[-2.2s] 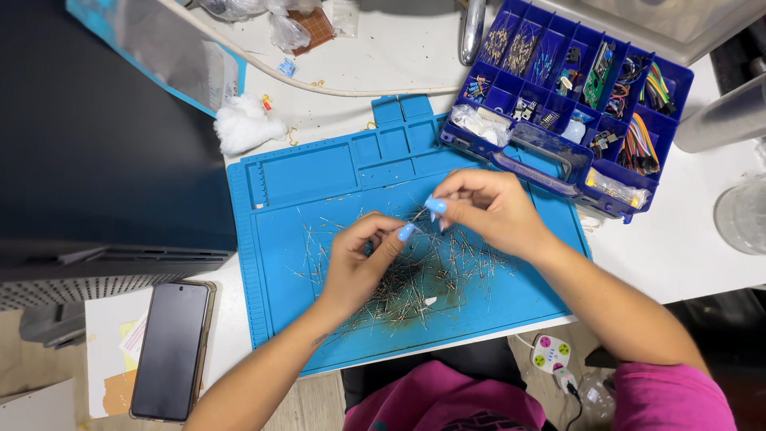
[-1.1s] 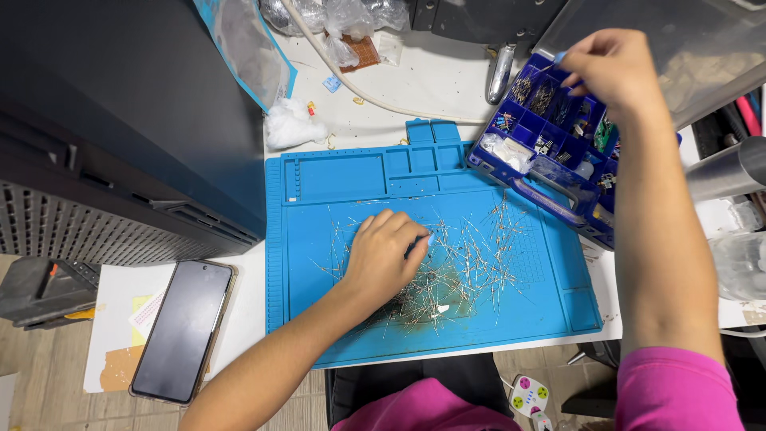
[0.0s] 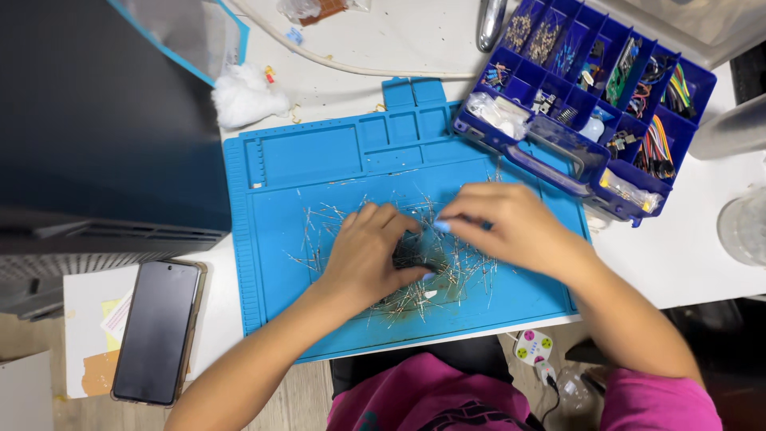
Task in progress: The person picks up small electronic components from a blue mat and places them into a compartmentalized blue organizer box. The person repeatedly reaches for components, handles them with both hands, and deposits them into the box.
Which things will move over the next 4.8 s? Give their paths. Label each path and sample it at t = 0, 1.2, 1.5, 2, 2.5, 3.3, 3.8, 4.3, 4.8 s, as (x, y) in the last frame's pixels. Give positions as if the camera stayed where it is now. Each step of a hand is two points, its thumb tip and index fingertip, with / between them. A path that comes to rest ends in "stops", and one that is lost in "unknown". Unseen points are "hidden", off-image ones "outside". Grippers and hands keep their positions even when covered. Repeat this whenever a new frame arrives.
left hand: (418, 274)/(415, 232) (417, 241)/(414, 239) (422, 231)/(418, 229) (420, 231)/(416, 225) (424, 235)/(421, 228) (430, 242)/(430, 237) stops
right hand: (448, 218)/(440, 221) (439, 243)/(435, 247) (434, 250)/(432, 242) (433, 244)/(432, 246) (434, 241)/(429, 238) (436, 239)/(437, 246) stops

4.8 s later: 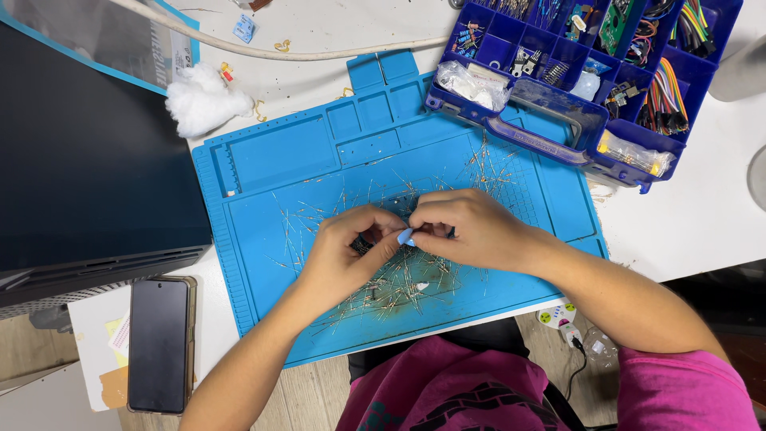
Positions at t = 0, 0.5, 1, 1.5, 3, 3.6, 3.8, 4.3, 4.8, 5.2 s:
small wire-lead resistor: (410, 230) (412, 231) (412, 231) (407, 234) (406, 245) (405, 249) (411, 249) (405, 248) (409, 252) (405, 255)
left hand: (404, 236)/(405, 232) (406, 236)/(407, 232) (405, 236)/(406, 232) (402, 233)/(402, 229) (404, 237)/(404, 231) (406, 242)/(406, 238) (411, 245)/(410, 243) (403, 240)/(401, 242) stops
right hand: (418, 231)/(415, 239) (417, 232)/(416, 239) (417, 232)/(416, 239) (417, 236)/(413, 242) (414, 252)/(407, 254) (413, 262)/(407, 259) (414, 260)/(405, 256) (414, 258)/(407, 261) (415, 258)/(406, 259) (413, 265)/(406, 267)

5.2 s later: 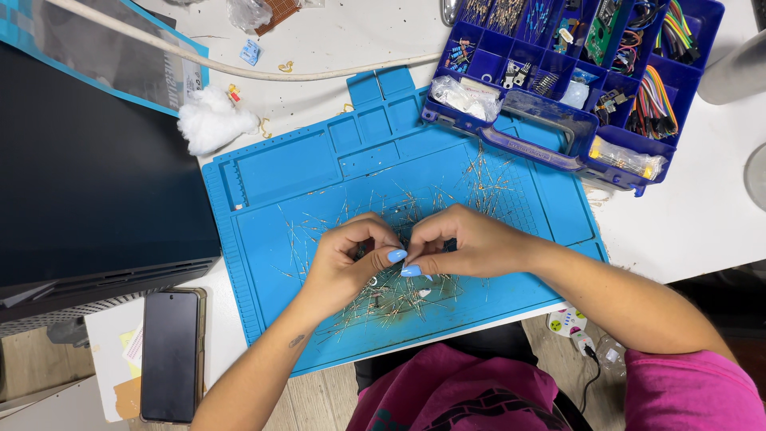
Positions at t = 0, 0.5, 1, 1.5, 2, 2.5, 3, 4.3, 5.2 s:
small wire-lead resistor: (403, 260) (396, 239) (399, 243) (399, 243) (406, 224) (405, 234) (407, 235) (412, 221) hidden
left hand: (403, 249)/(400, 251) (385, 225)/(390, 233) (409, 252)/(407, 249) (412, 251)/(408, 255) (420, 261)/(418, 261) (416, 252)/(420, 253) (420, 259)/(420, 258) (416, 263)/(421, 264) (386, 241)/(388, 239)
right hand: (411, 269)/(405, 272) (408, 252)/(401, 253) (409, 240)/(401, 242) (408, 238)/(403, 241) (418, 216)/(416, 224) (411, 232)/(403, 226) (411, 234)/(405, 229) (420, 219)/(418, 222) (512, 1)/(530, 16)

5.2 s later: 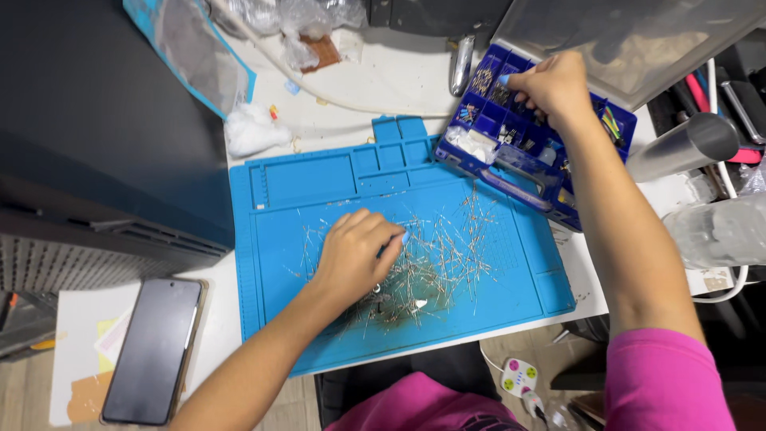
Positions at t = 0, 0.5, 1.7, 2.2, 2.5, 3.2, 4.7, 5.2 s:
left hand: (400, 238)/(400, 237) (401, 252)/(402, 242) (408, 251)/(400, 250) (421, 256)/(409, 255) (421, 253)/(410, 252) stops
right hand: (505, 81)/(517, 93) (463, 185)/(463, 198) (434, 247)/(422, 244) (429, 252)/(424, 254) (430, 263)/(425, 256) (434, 256)/(429, 255) (429, 260)/(430, 264) (429, 260)/(429, 264)

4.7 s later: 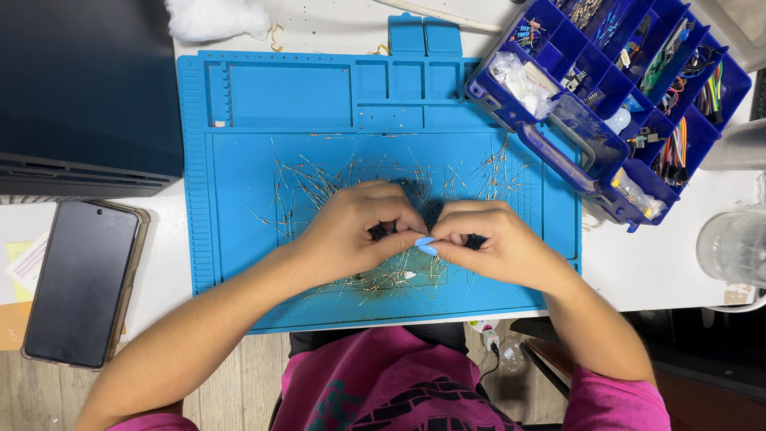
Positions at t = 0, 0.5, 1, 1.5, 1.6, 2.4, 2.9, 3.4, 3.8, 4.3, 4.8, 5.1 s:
small wire-lead resistor: (426, 237) (424, 235) (425, 235) (422, 240) (422, 241) (426, 255) hidden hidden hidden hidden hidden hidden
left hand: (424, 235)/(421, 234) (418, 233)/(417, 232) (418, 225)/(417, 230) (421, 228)/(420, 234) (422, 229)/(421, 233) (434, 246)/(436, 247) (394, 187)/(396, 185) (380, 174)/(383, 171) (391, 198)/(392, 198) (420, 243)/(424, 218) (494, 207)/(516, 180) (461, 215)/(466, 201)
right hand: (431, 244)/(432, 250) (430, 242)/(431, 248) (434, 241)/(435, 250) (426, 242)/(430, 253) (425, 243)/(427, 255) (427, 261)/(437, 270) (522, 151)/(515, 169) outside/(603, 13) (530, 142)/(532, 167) (436, 296)/(453, 245) (503, 283)/(514, 247) (507, 283)/(511, 252)

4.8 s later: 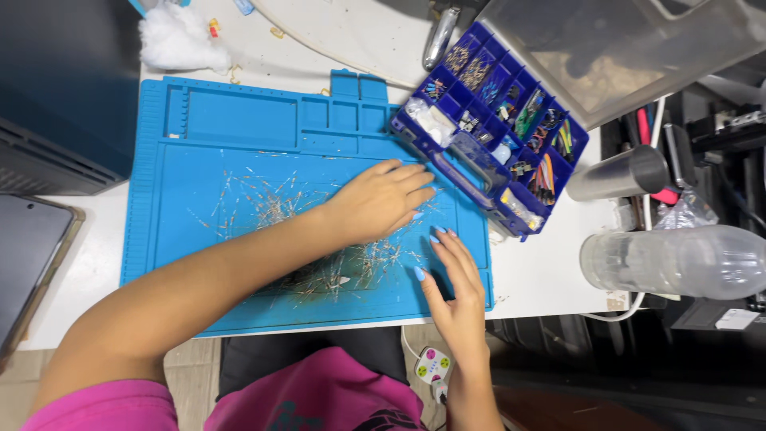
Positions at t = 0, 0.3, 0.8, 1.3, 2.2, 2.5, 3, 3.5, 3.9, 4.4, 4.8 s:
left hand: (416, 216)/(432, 193) (391, 224)/(394, 210) (388, 212)/(395, 187) (385, 231)/(387, 197) (367, 231)/(369, 230) (350, 240)/(351, 234) (358, 243)/(353, 241) (355, 237)/(353, 229) (354, 234)/(349, 233) (357, 226)/(353, 223) (360, 227)/(357, 222)
right hand: (422, 273)/(429, 242) (426, 274)/(428, 247) (428, 280)/(426, 262) (428, 279)/(424, 266) (427, 275)/(422, 261) (405, 244)/(400, 232) (387, 236)/(387, 231) (391, 235)/(387, 220) (395, 233)/(395, 220) (391, 229)/(391, 223) (375, 235)/(376, 230)

